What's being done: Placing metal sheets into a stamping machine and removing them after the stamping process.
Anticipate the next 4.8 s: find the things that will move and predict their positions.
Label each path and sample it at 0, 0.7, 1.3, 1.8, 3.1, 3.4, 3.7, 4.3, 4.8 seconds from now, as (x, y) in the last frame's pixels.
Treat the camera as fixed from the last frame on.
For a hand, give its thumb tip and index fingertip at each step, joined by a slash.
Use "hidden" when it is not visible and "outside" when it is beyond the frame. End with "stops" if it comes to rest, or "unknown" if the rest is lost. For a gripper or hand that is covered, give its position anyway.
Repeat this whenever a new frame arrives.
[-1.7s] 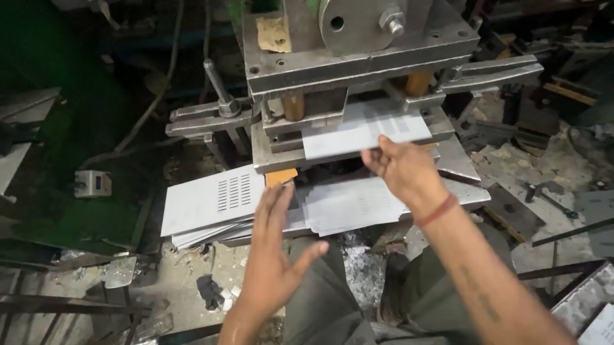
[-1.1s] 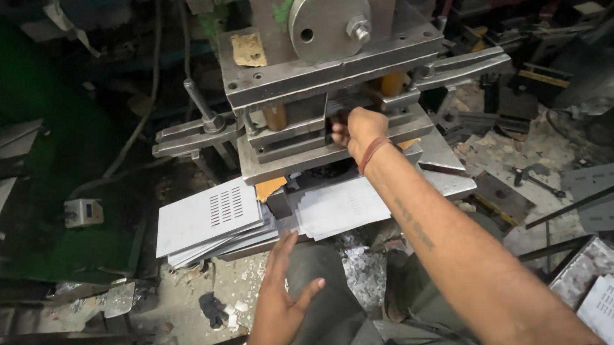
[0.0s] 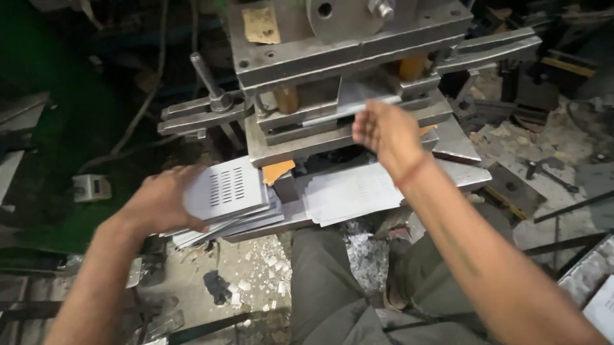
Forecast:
slotted metal sheet: (357, 100) (356, 191) (356, 191) (356, 191) hidden hidden hidden hidden hidden
slotted metal sheet: (215, 192) (342, 205) (370, 87) (369, 80) (364, 176) (352, 192) stops
slotted metal sheet: hidden (221, 191) (221, 191) (221, 191) (247, 220) (335, 207) (369, 162) (366, 87) (364, 81)
left hand: (205, 235)/(200, 172) (337, 255)/(309, 187) (241, 213)/(221, 163) (215, 232)/(207, 169) (254, 276)/(217, 206) (327, 262)/(295, 188) (357, 222)/(302, 154) (310, 241)/(284, 189) (300, 253)/(284, 204)
right hand: (374, 100)/(364, 110) (347, 253)/(340, 243) (369, 107)/(361, 103) (371, 101)/(361, 101) (388, 199)/(380, 200) (368, 241)/(364, 237) (385, 182)/(373, 177) (366, 102)/(355, 100) (374, 100)/(364, 94)

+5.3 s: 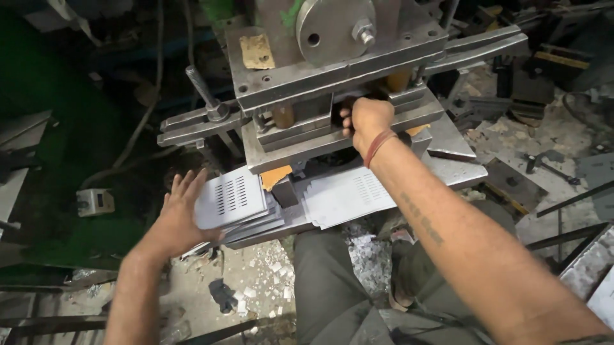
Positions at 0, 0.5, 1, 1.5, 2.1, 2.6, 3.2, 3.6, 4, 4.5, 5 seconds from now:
slotted metal sheet: (353, 98) (342, 133) (347, 202) (347, 202) (347, 202) (347, 202) (347, 202) (347, 202) (347, 202) (347, 202) hidden
slotted metal sheet: (223, 199) (223, 199) (222, 207) (212, 215) (301, 212) (351, 116) (350, 95) (344, 93) (348, 93) (350, 99) (354, 196)
slotted metal sheet: hidden hidden hidden hidden (206, 211) (206, 211) (206, 211) (206, 211) (206, 211) (197, 205) (256, 242)
left hand: (226, 241)/(207, 172) (216, 240)/(205, 180) (216, 240)/(205, 187) (213, 247)/(209, 180) (313, 258)/(277, 189) (322, 266)/(286, 208) (320, 289)/(303, 235) (277, 255)/(268, 212) (208, 246)/(196, 186) (187, 251)/(176, 186) (264, 301)/(227, 232)
right hand: (360, 108)/(349, 108) (372, 139)/(369, 147) (381, 213)/(379, 227) (349, 259)/(351, 267) (314, 251)/(305, 252) (366, 122)/(356, 125) (361, 107)/(350, 104) (351, 110)/(340, 106) (360, 109)/(342, 110) (361, 106)/(349, 101) (380, 211)/(375, 215)

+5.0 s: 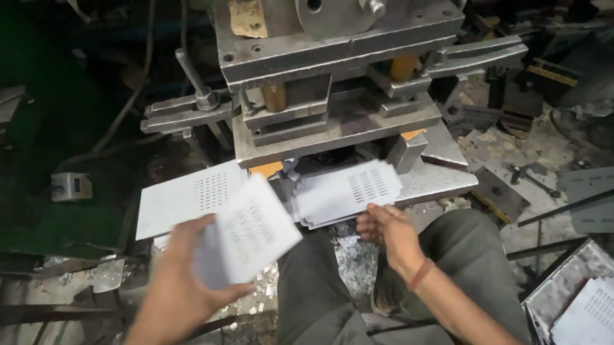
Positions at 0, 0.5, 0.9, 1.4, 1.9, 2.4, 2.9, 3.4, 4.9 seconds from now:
slotted metal sheet: (245, 236) (342, 180) (357, 89) (353, 87) (355, 89) (352, 100) (342, 198) stops
slotted metal sheet: (188, 199) (188, 199) (188, 199) (188, 199) (188, 199) (204, 192) (252, 217) (342, 142) (348, 92)
left hand: (250, 295)/(214, 223) (339, 235)/(291, 161) (309, 250)/(275, 197) (304, 258)/(279, 208) (188, 248)/(183, 170) (178, 238)/(180, 172) (246, 284)/(214, 205) (324, 225)/(279, 161) (196, 238)/(179, 163)
right hand: (372, 208)/(366, 212) (372, 198)/(361, 199) (359, 106)/(355, 104) (356, 105)/(345, 100) (354, 107)/(343, 103) (361, 105)/(350, 106) (363, 211)/(364, 228) (367, 163)/(356, 163) (352, 105)/(340, 105)

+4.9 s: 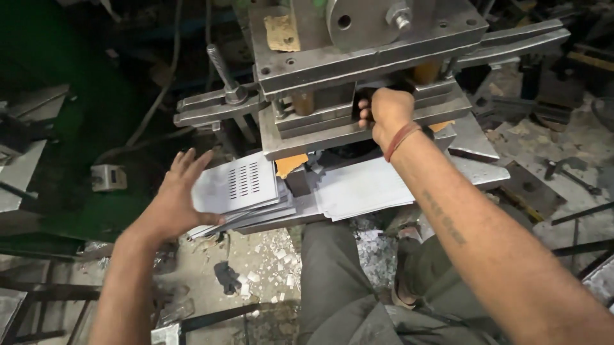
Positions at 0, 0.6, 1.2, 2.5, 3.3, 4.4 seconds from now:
slotted metal sheet: (376, 86) (378, 170) (367, 187) stops
left hand: (226, 226)/(211, 154) (221, 227)/(217, 168) (216, 229)/(207, 165) (219, 226)/(222, 160) (230, 221)/(230, 168) (234, 162)/(220, 144)
right hand: (380, 99)/(367, 99) (403, 180)/(399, 194) (382, 232)/(377, 239) (376, 249)/(371, 254) (331, 259)/(329, 261) (316, 281)/(308, 235)

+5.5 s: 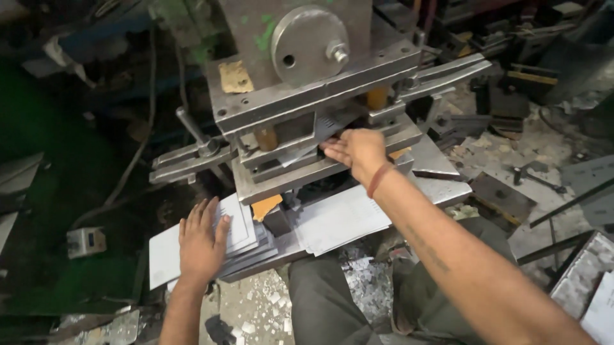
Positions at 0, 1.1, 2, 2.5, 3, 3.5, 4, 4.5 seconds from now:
slotted metal sheet: (326, 132) (334, 122) (323, 126) (315, 162) (343, 209) stops
slotted metal sheet: (200, 241) (200, 241) (192, 240) (182, 245) (191, 249) (186, 262) (287, 230) (341, 149)
left hand: (227, 217)/(217, 200) (227, 217)/(217, 201) (154, 266)/(143, 264) (135, 278)/(127, 272) (162, 290)/(127, 270) (158, 315)/(116, 297) (256, 282)/(242, 256) (295, 174)/(304, 171)
right hand: (338, 142)/(331, 137) (342, 134)/(330, 136) (337, 133)/(325, 137) (353, 161)/(345, 160) (366, 241)/(370, 259) (363, 276)/(362, 285) (327, 263)/(313, 243) (364, 157)/(359, 161)

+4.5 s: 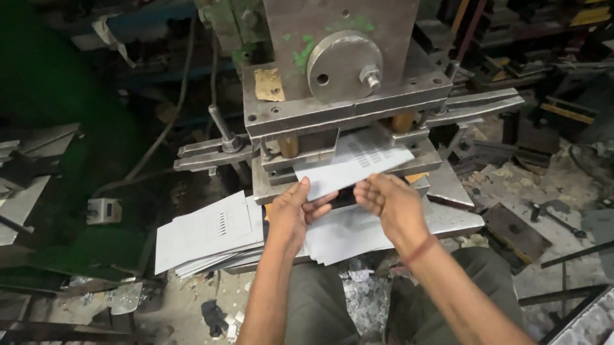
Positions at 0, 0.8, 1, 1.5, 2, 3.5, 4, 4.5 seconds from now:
slotted metal sheet: (353, 163) (356, 139) (356, 138) (355, 137) (355, 141) hidden (345, 234) (345, 234)
slotted metal sheet: (203, 231) (203, 231) (203, 231) (203, 231) (203, 231) (335, 210) (354, 140) (349, 138)
left hand: (304, 182)/(314, 180) (324, 288)/(326, 266) (321, 291)/(323, 271) (316, 302)/(318, 281) (199, 268)/(189, 249) (300, 245)/(290, 224) (310, 202)/(313, 190) (317, 270)/(319, 245)
right hand: (376, 175)/(370, 178) (357, 152)/(347, 153) (355, 156)/(345, 155) (362, 151)/(354, 147) (358, 156)/(348, 150) (368, 242)/(358, 238) (360, 155)/(356, 150) (354, 151)/(345, 148)

